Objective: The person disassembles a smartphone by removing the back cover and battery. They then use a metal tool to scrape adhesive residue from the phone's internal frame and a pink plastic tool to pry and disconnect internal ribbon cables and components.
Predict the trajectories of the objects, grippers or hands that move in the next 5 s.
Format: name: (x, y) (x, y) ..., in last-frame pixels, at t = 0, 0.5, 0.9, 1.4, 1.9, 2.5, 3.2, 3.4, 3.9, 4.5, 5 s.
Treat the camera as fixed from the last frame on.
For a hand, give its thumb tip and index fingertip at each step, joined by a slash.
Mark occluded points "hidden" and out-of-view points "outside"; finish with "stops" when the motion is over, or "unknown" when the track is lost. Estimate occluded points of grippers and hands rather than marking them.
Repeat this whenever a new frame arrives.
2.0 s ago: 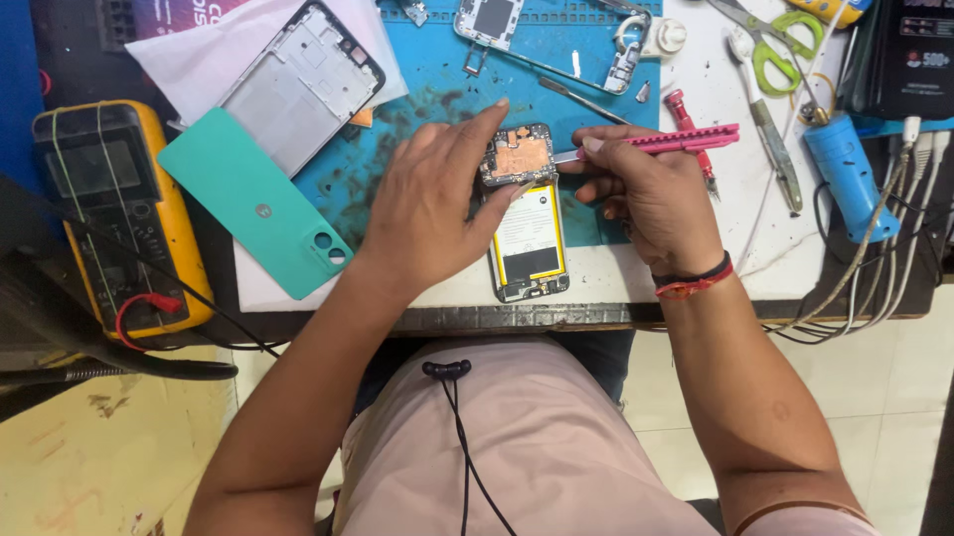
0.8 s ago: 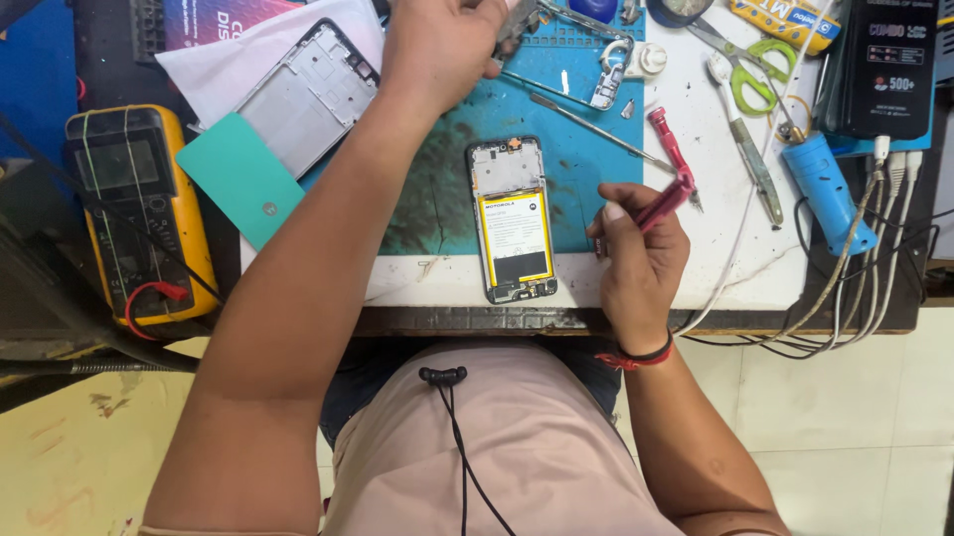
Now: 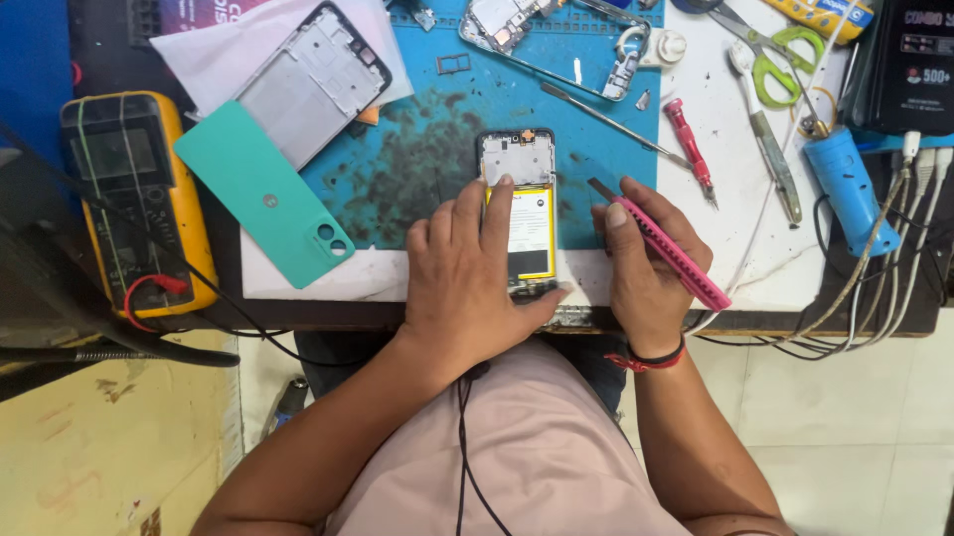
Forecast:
pink utility knife: (666, 249) (607, 257) (593, 268) (588, 268) (576, 268) (575, 267) (576, 267) (598, 285) (663, 230) (688, 229) (687, 222)
left hand: (556, 298)/(503, 180) (523, 273)/(498, 208) (520, 271)/(501, 211) (520, 270)/(501, 211) (521, 268)/(502, 209) (521, 271)/(503, 209) (521, 271)/(504, 211) (522, 272)/(503, 213) (521, 274)/(499, 213) (497, 280)/(496, 212) (494, 278)/(492, 211)
right hand: (618, 212)/(626, 185) (569, 217)/(569, 198) (565, 224)/(556, 205) (567, 224)/(557, 203) (562, 231)/(549, 203) (571, 234)/(556, 199) (575, 238)/(553, 201) (578, 235)/(574, 219) (601, 201)/(609, 186) (615, 218)/(617, 201) (611, 223)/(609, 209)

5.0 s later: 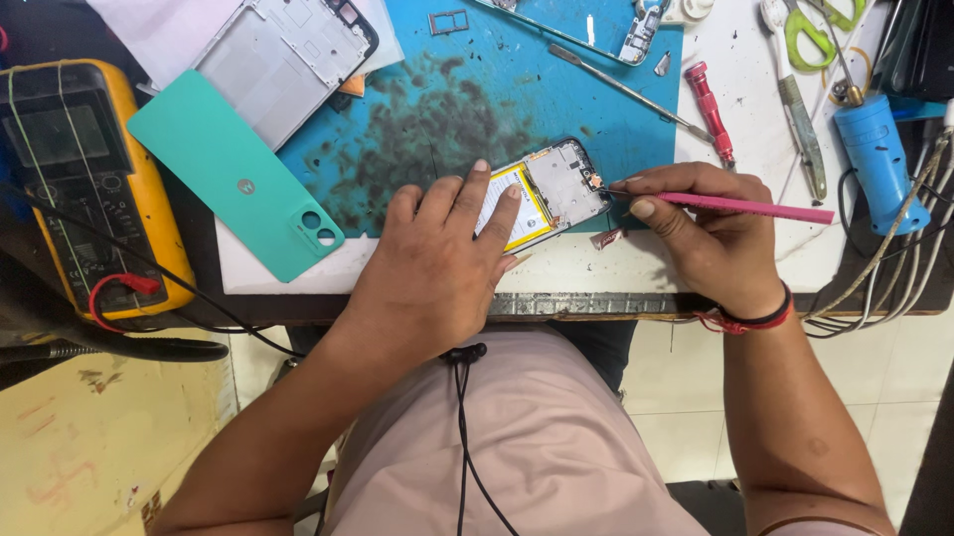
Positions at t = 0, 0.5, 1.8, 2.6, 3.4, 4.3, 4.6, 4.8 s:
opened phone with yellow-edged battery: (523, 203) (524, 199) (514, 199) (535, 216) stops
pink utility knife: (723, 204) (737, 152) (743, 225) (702, 181) (633, 186) (620, 198) (622, 197) (636, 190)
left hand: (507, 266)/(506, 190) (504, 253)/(504, 188) (498, 257)/(498, 189) (547, 312)/(506, 193) (543, 326)/(498, 161) stops
right hand: (637, 203)/(635, 187) (638, 183)/(633, 170) (641, 195)/(644, 176) (653, 132)/(655, 95) (568, 151)/(571, 138) (555, 162)/(561, 154) (554, 159)/(559, 151) (568, 160)/(583, 145)

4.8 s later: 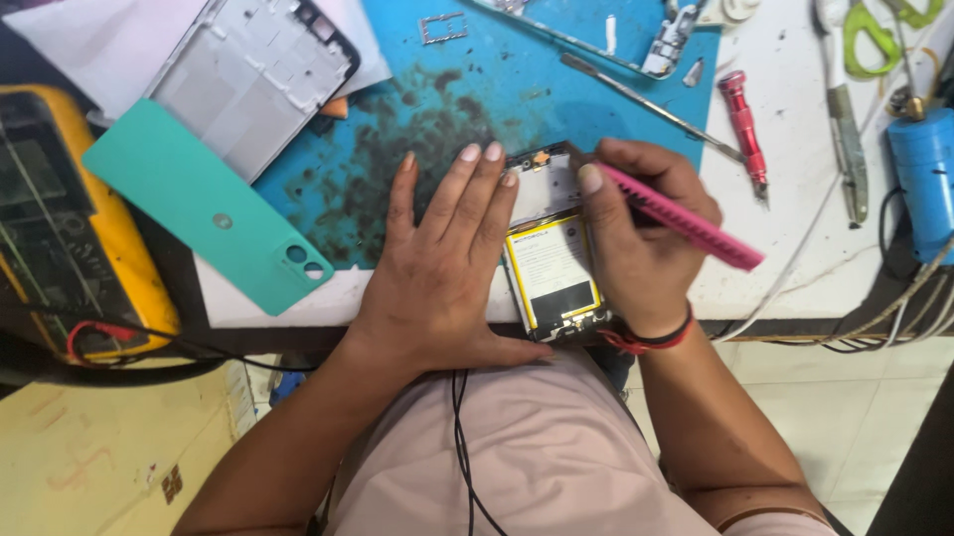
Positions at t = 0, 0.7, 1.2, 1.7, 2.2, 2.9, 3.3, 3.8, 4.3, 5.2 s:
opened phone with yellow-edged battery: (550, 244) (551, 262) (546, 261) stops
pink utility knife: (671, 214) (681, 205) (681, 158) (687, 140) (671, 164) (667, 219) (682, 174) (673, 188) (655, 199) (605, 197)
left hand: (552, 353)/(502, 174) (543, 396)/(501, 184) stops
right hand: (592, 172)/(610, 152) (589, 201)/(593, 181) (587, 179)/(593, 161) (592, 177)/(592, 155) (573, 174)/(576, 161) (611, 196)/(577, 185) (582, 181)/(583, 162) (575, 191)/(577, 170) (569, 205)/(567, 178) (568, 207)/(546, 175)

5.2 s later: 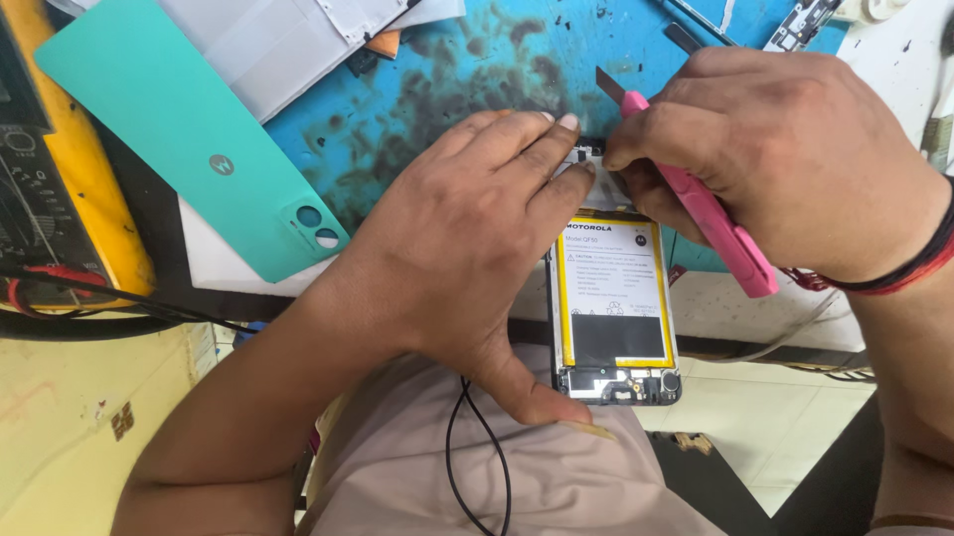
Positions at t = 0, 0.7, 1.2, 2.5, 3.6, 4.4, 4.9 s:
pink utility knife: (696, 195) (678, 196) (701, 175) (786, 203) (776, 188) (731, 245) (718, 255)
right hand: (643, 197)/(629, 156) (645, 209)/(619, 155) (633, 194)/(637, 149) (663, 189)/(670, 165) (653, 160)/(662, 149) (654, 188)/(645, 180) (658, 208)/(627, 183)

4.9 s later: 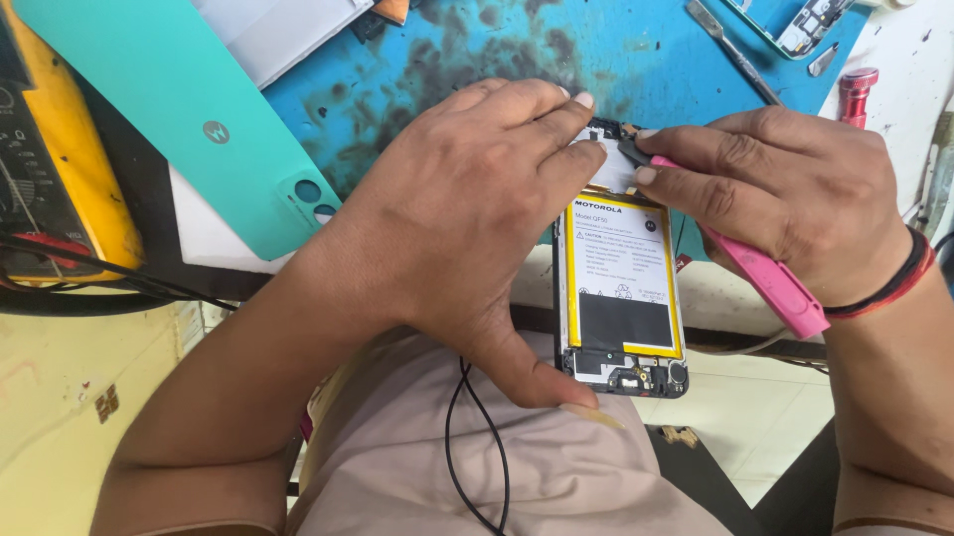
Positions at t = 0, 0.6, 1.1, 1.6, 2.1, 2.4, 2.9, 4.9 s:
opened phone with yellow-edged battery: (620, 253) (620, 256) (620, 264) (608, 245) (615, 240) (624, 245) (628, 236) (816, 205)
pink utility knife: (730, 246) (732, 246) (908, 177) (724, 67) (693, 54) (744, 18) (787, 167) (785, 295)
small copper flex component: (628, 131) (634, 120) (736, 96) stops
left hand: (582, 404)/(586, 144) (580, 406)/(585, 148) (566, 400)/(589, 150) (566, 355)/(600, 161) (571, 349)/(589, 169) (570, 355)/(593, 145) (570, 353)/(594, 143) unknown
right hand: (670, 197)/(641, 170) (680, 182)/(646, 161) (778, 128)/(775, 116) (711, 75)/(724, 59) (643, 56)/(709, 7) (682, 5)/outside (794, 163)/(821, 142) (741, 267)/(873, 275)

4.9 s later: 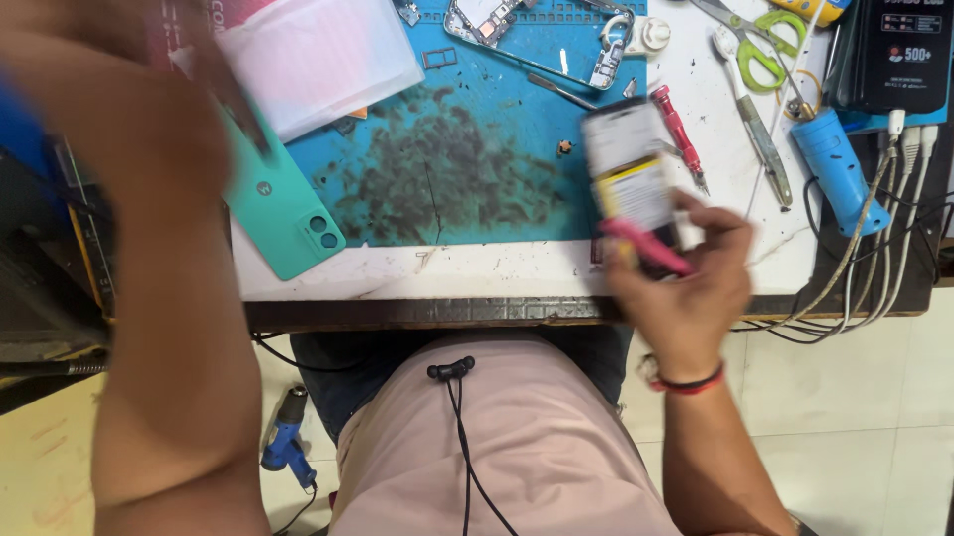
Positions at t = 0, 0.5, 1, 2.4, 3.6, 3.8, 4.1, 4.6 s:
opened phone with yellow-edged battery: (634, 186) (722, 139) (722, 139) (724, 138) (539, 324) stops
pink utility knife: (650, 249) (628, 192) (562, 156) (730, 156) (676, 337) (653, 359) (622, 357) (617, 360)
small copper flex component: (565, 147) (565, 147) (550, 136) (542, 154) stops
left hand: (363, 106)/outside (499, 238)/(456, 168) (505, 243)/(461, 176) (526, 243)/(493, 171) (473, 256)/(566, 266) (476, 262)/(555, 263) (476, 266)/(552, 264) (481, 268)/(552, 262)
right hand: (615, 240)/(691, 216) (620, 166)/(643, 140) (560, 142)/(568, 99) (680, 182)/(780, 157) (609, 299)/(632, 272) (573, 304)/(596, 279) (556, 305)/(569, 280) (559, 293)/(567, 276)

